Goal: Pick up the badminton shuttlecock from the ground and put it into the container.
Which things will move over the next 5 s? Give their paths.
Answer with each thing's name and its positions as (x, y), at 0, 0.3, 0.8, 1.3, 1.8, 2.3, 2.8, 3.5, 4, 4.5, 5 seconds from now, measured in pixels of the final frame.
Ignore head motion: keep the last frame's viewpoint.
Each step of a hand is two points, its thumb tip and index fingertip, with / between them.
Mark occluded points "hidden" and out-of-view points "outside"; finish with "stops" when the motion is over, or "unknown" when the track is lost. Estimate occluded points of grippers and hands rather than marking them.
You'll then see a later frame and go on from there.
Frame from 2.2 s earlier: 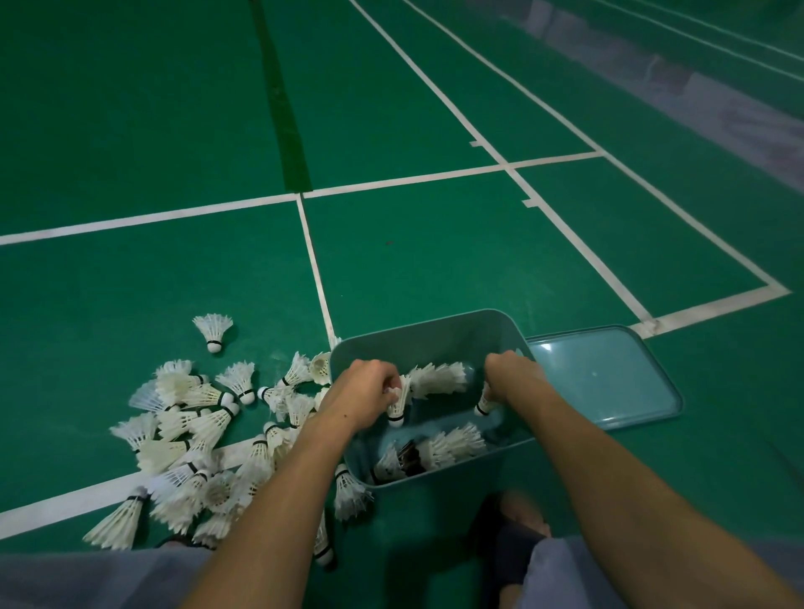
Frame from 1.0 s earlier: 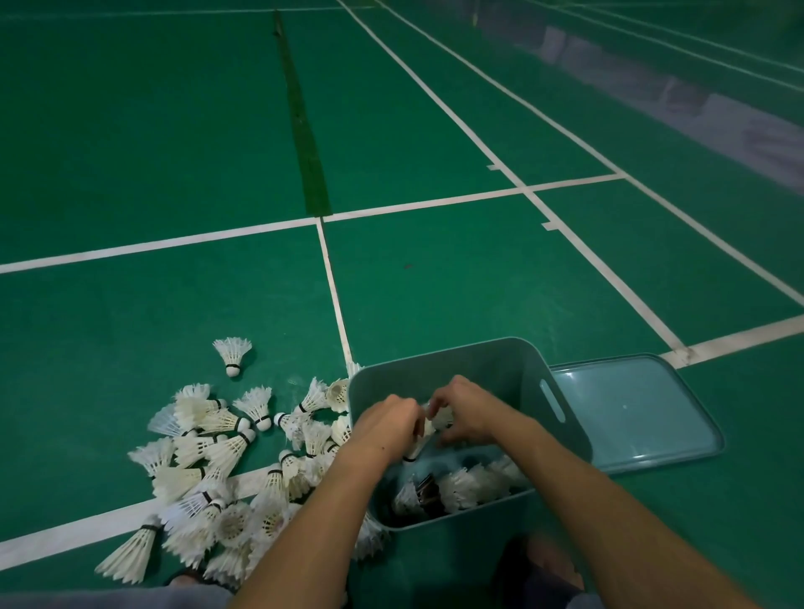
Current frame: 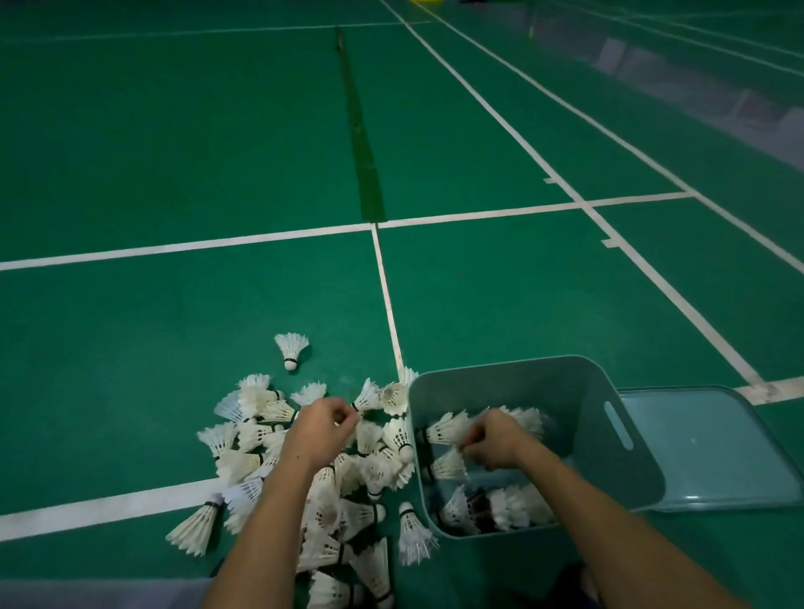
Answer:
white feather shuttlecock: (347, 471) (347, 471) (342, 469) (337, 478) (415, 369) (498, 454) (471, 463) (479, 467) (479, 467) (479, 467) hidden
white feather shuttlecock: hidden hidden hidden (304, 467) (363, 352) (406, 401) (438, 438) (436, 390) (498, 393) (504, 443) (471, 464)
white feather shuttlecock: hidden hidden hidden (309, 445) (379, 326) (421, 379) (442, 408) (414, 372) (453, 395) (465, 422) (461, 429)
left hand: (355, 414)/(353, 423) (340, 476)/(341, 452) (324, 500)/(332, 472) (308, 453)/(322, 429) (372, 340)/(398, 324) (406, 393)/(434, 385) (445, 416)/(461, 396) (429, 371)/(424, 364) (454, 385)/(448, 397) (442, 395)/(433, 419) (449, 406)/(439, 418)
right hand: (470, 453)/(471, 455) (401, 383)/(398, 387) (368, 488)/(363, 478) (359, 458)/(350, 460) (428, 364)/(432, 352) (511, 449)/(508, 443) (484, 458)/(482, 453) (433, 404)/(434, 372) (499, 404)/(501, 388) (505, 444)/(520, 448) (488, 467)/(492, 463)

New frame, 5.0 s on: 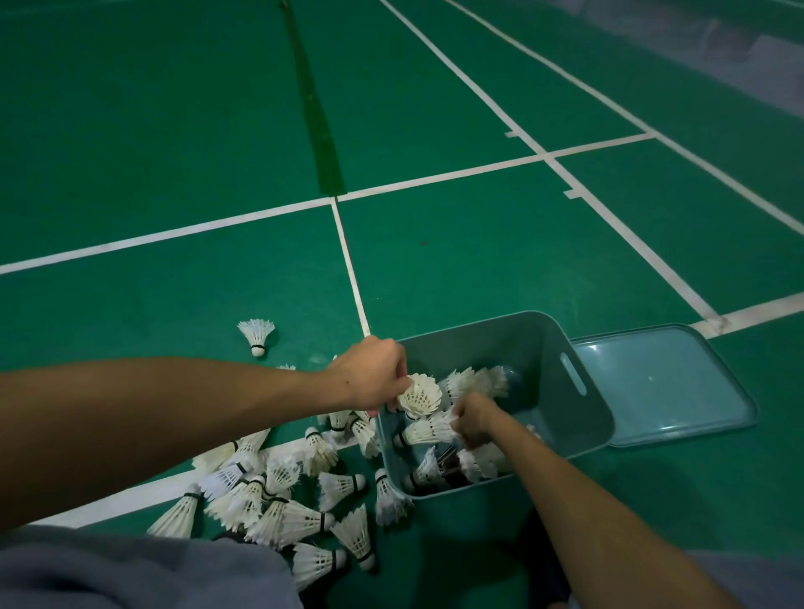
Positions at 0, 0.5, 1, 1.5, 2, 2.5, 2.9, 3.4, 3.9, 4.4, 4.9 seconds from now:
white feather shuttlecock: (420, 396) (410, 376) (484, 394) (492, 394) (471, 423) (480, 422) stops
white feather shuttlecock: (338, 488) (338, 488) (338, 488) (338, 488) (338, 488) (338, 488) (338, 488) (332, 488) (315, 419) (450, 357) (511, 400)
white feather shuttlecock: hidden hidden hidden hidden hidden (278, 472) (278, 472) (266, 481) (271, 420) (374, 371) (445, 381)
white feather shuttlecock: hidden hidden hidden hidden hidden hidden hidden hidden (252, 433) (350, 384) (416, 393)
left hand: (405, 375)/(397, 387) (391, 356)/(385, 369) (425, 386)/(423, 392) (424, 422)/(443, 399) (439, 412)/(448, 408) (364, 377)/(369, 381) (257, 455)/(269, 448) (234, 486)/(254, 474) (262, 418)/(258, 420) (352, 355)/(344, 366) (428, 366)/(418, 372)
right hand: (456, 427)/(458, 423) (423, 366)/(421, 353) (495, 390)/(501, 385) (511, 389)/(513, 394) (489, 427)/(488, 430) (413, 373)/(415, 379) (306, 469)/(305, 471) (355, 479)/(328, 470) (308, 444)/(312, 448) (462, 349)/(466, 344) (524, 388)/(525, 393)

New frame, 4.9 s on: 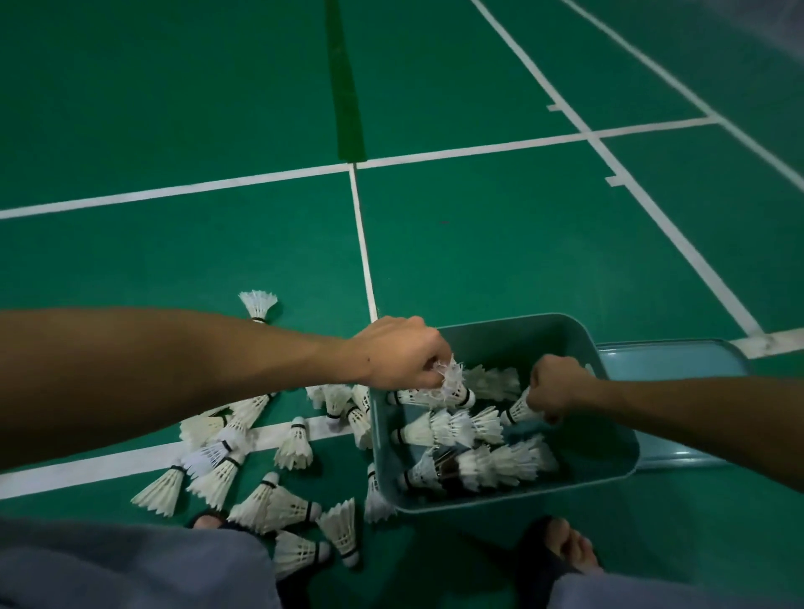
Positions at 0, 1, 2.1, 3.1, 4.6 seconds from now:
white feather shuttlecock: (523, 408) (492, 422) (492, 422) hidden hidden
white feather shuttlecock: (452, 385) (449, 377) (528, 409) hidden hidden
white feather shuttlecock: (418, 396) (424, 391) (418, 411) (425, 400) (516, 416)
left hand: (434, 367)/(422, 373) (406, 360)/(437, 373) (424, 388)/(421, 395) (423, 381)/(419, 382) (437, 425)/(442, 409)
right hand: (539, 398)/(538, 402) (498, 389)/(500, 389) (545, 402)/(548, 410) (459, 401)/(452, 374) (530, 414)/(534, 417)

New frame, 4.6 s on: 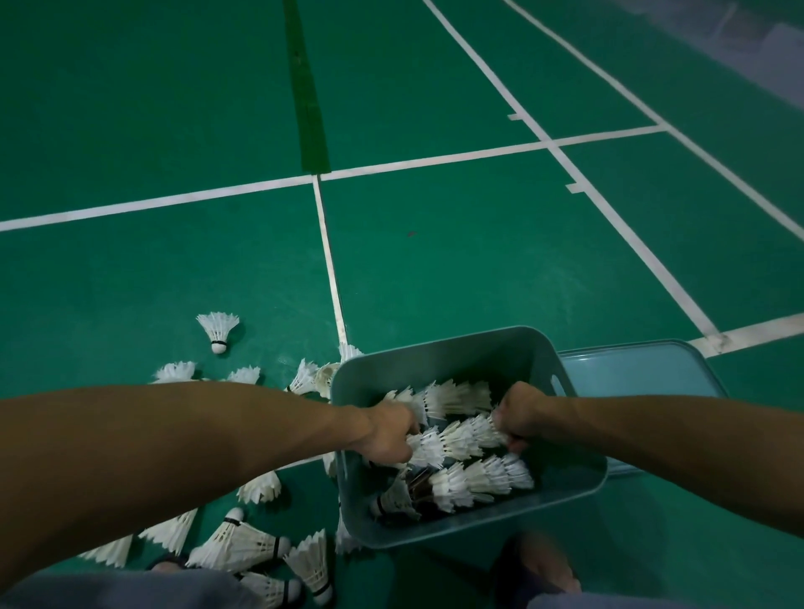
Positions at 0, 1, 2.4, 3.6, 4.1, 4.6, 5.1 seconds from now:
white feather shuttlecock: hidden (326, 363) (350, 359) (385, 459) (381, 471) (372, 471) (369, 469)
white feather shuttlecock: hidden (311, 385) (310, 366) (367, 361) (355, 331) (344, 337) (349, 345)
white feather shuttlecock: (303, 378) (303, 378) (282, 391) (343, 409) (343, 383) (333, 387) (333, 396)
left hand: (407, 448)/(413, 429) (272, 369)/(276, 367) (294, 384)/(303, 374) (350, 400)/(362, 376) (347, 369)/(358, 343) (338, 371)/(349, 347) (340, 384)/(351, 357)
right hand: (501, 428)/(506, 431) (349, 369)/(343, 367) (367, 349)/(356, 354) (416, 435)/(410, 434) (381, 457)/(377, 454) (380, 472)/(377, 467) (395, 434)/(393, 438)

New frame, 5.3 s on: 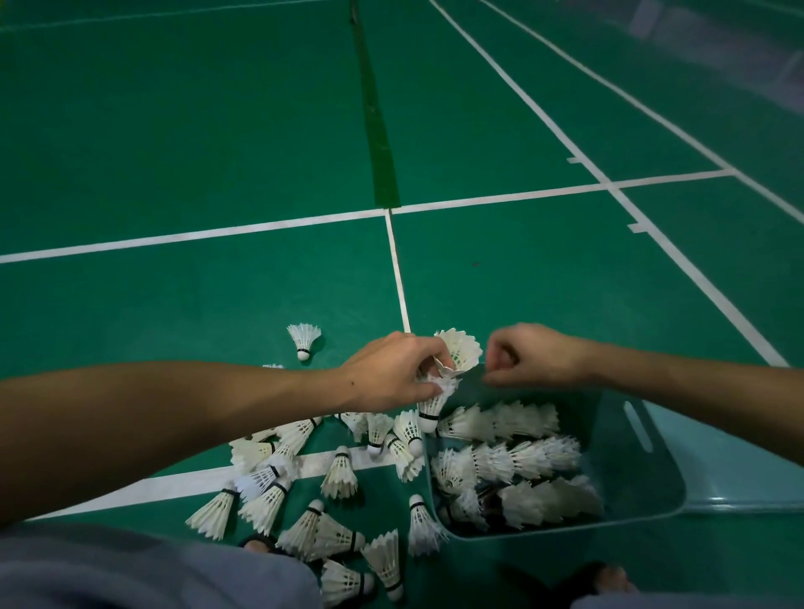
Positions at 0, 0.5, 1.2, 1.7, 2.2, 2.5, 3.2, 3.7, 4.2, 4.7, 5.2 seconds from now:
white feather shuttlecock: (456, 352) (471, 357) (479, 434) (462, 465) (464, 468) (464, 468) hidden hidden hidden hidden hidden
white feather shuttlecock: (435, 401) (443, 405) (436, 410) (439, 407) (462, 399) (467, 413) (483, 461) (480, 461) (490, 460) stops
left hand: (442, 388)/(450, 367) (452, 393)/(468, 340) (443, 395)/(450, 382) (446, 394)/(451, 383) (451, 399)/(452, 393) (455, 403)/(456, 400) (472, 472)/(452, 453) (476, 416)/(473, 422) (390, 377)/(393, 377) (333, 411)/(346, 395) (348, 439)/(390, 412)
right hand: (485, 382)/(491, 371) (487, 380)/(490, 369) (485, 433)/(489, 438) (482, 481)/(492, 485) (471, 452)/(480, 453) (482, 432)/(479, 395) (501, 468)/(507, 474) (499, 482)/(509, 479) (486, 416)/(499, 418) (381, 358)/(385, 359) (407, 417)/(407, 415)

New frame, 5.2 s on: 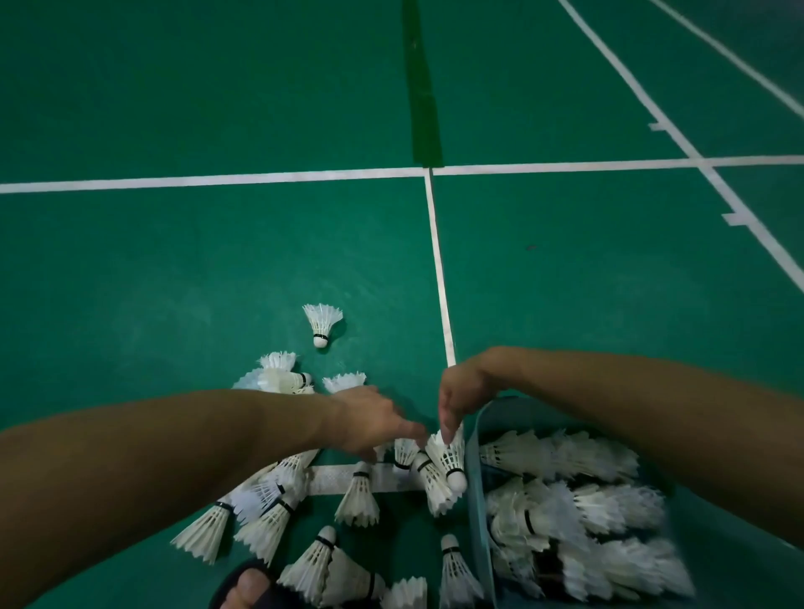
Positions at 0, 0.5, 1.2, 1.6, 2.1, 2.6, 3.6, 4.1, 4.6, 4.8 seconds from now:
white feather shuttlecock: (448, 457) (443, 442) (617, 412) (624, 518) (558, 506) (565, 527) hidden hidden hidden hidden
white feather shuttlecock: (404, 453) (392, 440) (531, 436) (548, 489) (549, 453) (552, 458) (605, 504) (617, 527) (590, 535) (594, 531)
white feather shuttlecock: (376, 450) (364, 443) (463, 470) (493, 511) (504, 476) (509, 482) (537, 501) (548, 508) (556, 528) (554, 517)
left hand: (372, 459)/(425, 431) (386, 421)/(405, 417) (515, 433)/(537, 397) (540, 479)/(559, 455) (538, 434)/(554, 414) (539, 432)/(557, 414) (572, 478)/(579, 453) (554, 488)/(550, 477) (563, 500)/(552, 484) (556, 489)/(549, 476)
right hand: (448, 444)/(448, 439) (447, 427)/(436, 420) (629, 400)/(608, 360) (648, 522)/(634, 491) (590, 518)/(582, 486) (590, 553)/(590, 522) (615, 518)/(614, 486) (618, 517)/(629, 525) (612, 558)/(626, 561) (615, 521)/(624, 510)

